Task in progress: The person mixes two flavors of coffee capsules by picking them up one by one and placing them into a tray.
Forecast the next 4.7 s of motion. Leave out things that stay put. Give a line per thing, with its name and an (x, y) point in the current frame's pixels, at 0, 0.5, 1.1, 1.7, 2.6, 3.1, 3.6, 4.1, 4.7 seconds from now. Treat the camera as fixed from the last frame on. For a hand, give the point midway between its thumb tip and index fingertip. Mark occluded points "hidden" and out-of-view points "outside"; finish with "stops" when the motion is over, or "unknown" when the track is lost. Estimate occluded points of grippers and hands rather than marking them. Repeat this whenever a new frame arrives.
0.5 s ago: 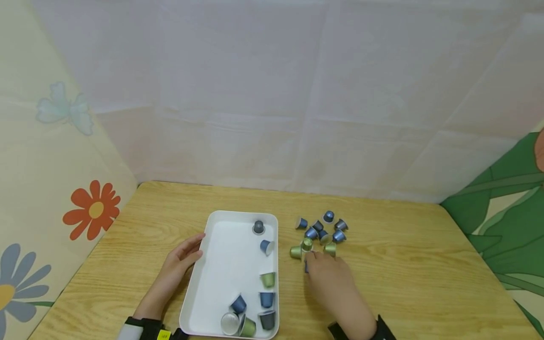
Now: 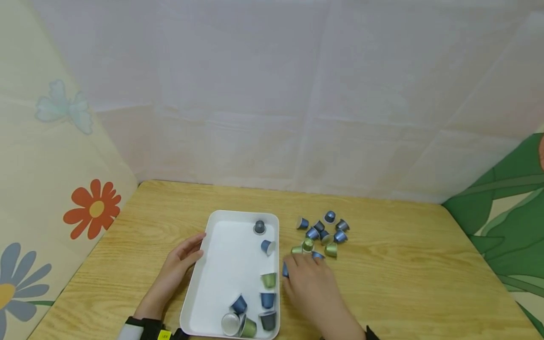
blue coffee capsule: (286, 270) (271, 282) (266, 288) (266, 288) stops
right hand: (297, 270) (284, 283) (280, 289) (279, 289) (285, 277) (300, 262) (308, 258) (318, 259) (319, 262)

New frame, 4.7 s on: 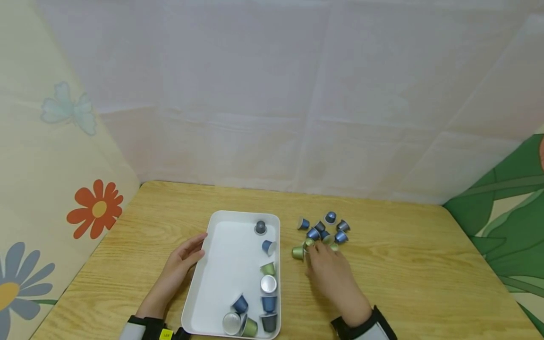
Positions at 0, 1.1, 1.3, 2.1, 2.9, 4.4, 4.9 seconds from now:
right hand: (320, 262) (323, 261) (324, 261) (322, 261) (311, 269) (275, 290) (276, 289)

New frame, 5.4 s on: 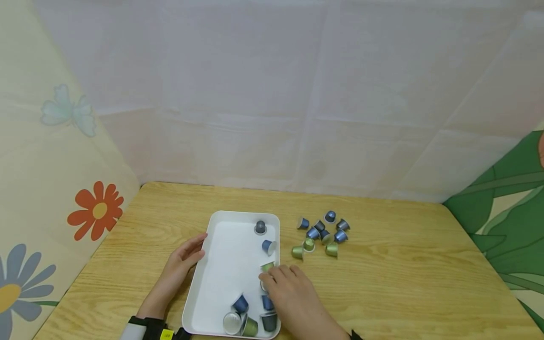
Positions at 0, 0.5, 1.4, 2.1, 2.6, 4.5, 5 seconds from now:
green coffee capsule: (298, 252) (298, 252) hidden (296, 253) (296, 254) (294, 260) (280, 267)
right hand: (278, 287) (281, 280) (301, 265) (309, 260) (307, 261) (303, 262) (289, 267)

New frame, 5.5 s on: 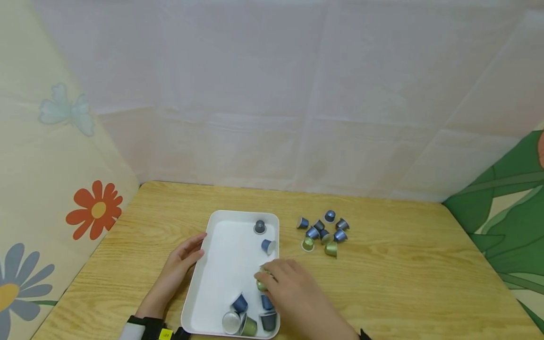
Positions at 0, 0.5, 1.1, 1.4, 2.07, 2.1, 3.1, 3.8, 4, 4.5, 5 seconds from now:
green coffee capsule: (262, 285) (249, 302) hidden hidden (255, 307) stops
right hand: (272, 290) (254, 319) (251, 325) (251, 323) (262, 300) (264, 297) (298, 259) (311, 252) (315, 250) (320, 248) (323, 249)

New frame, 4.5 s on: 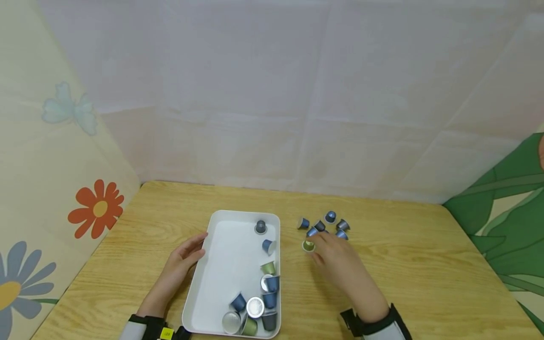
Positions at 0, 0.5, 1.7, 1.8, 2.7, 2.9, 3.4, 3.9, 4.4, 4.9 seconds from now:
green coffee capsule: hidden hidden (330, 250) (330, 250) (330, 253) (330, 253) (328, 252) (321, 253) (309, 257) (289, 266)
right hand: (321, 248) (323, 249) (338, 252) (339, 253) (339, 254) (340, 254) (336, 251) (330, 254) (318, 258) (298, 265)

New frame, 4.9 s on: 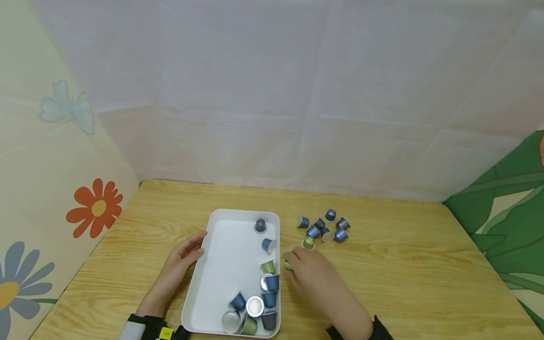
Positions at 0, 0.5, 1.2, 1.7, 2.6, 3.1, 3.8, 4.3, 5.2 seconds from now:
green coffee capsule: (288, 265) (271, 283) hidden hidden hidden hidden (268, 284) stops
right hand: (297, 264) (283, 283) (275, 296) (277, 289) (276, 286) (273, 286) (296, 254) (314, 241) (321, 241)

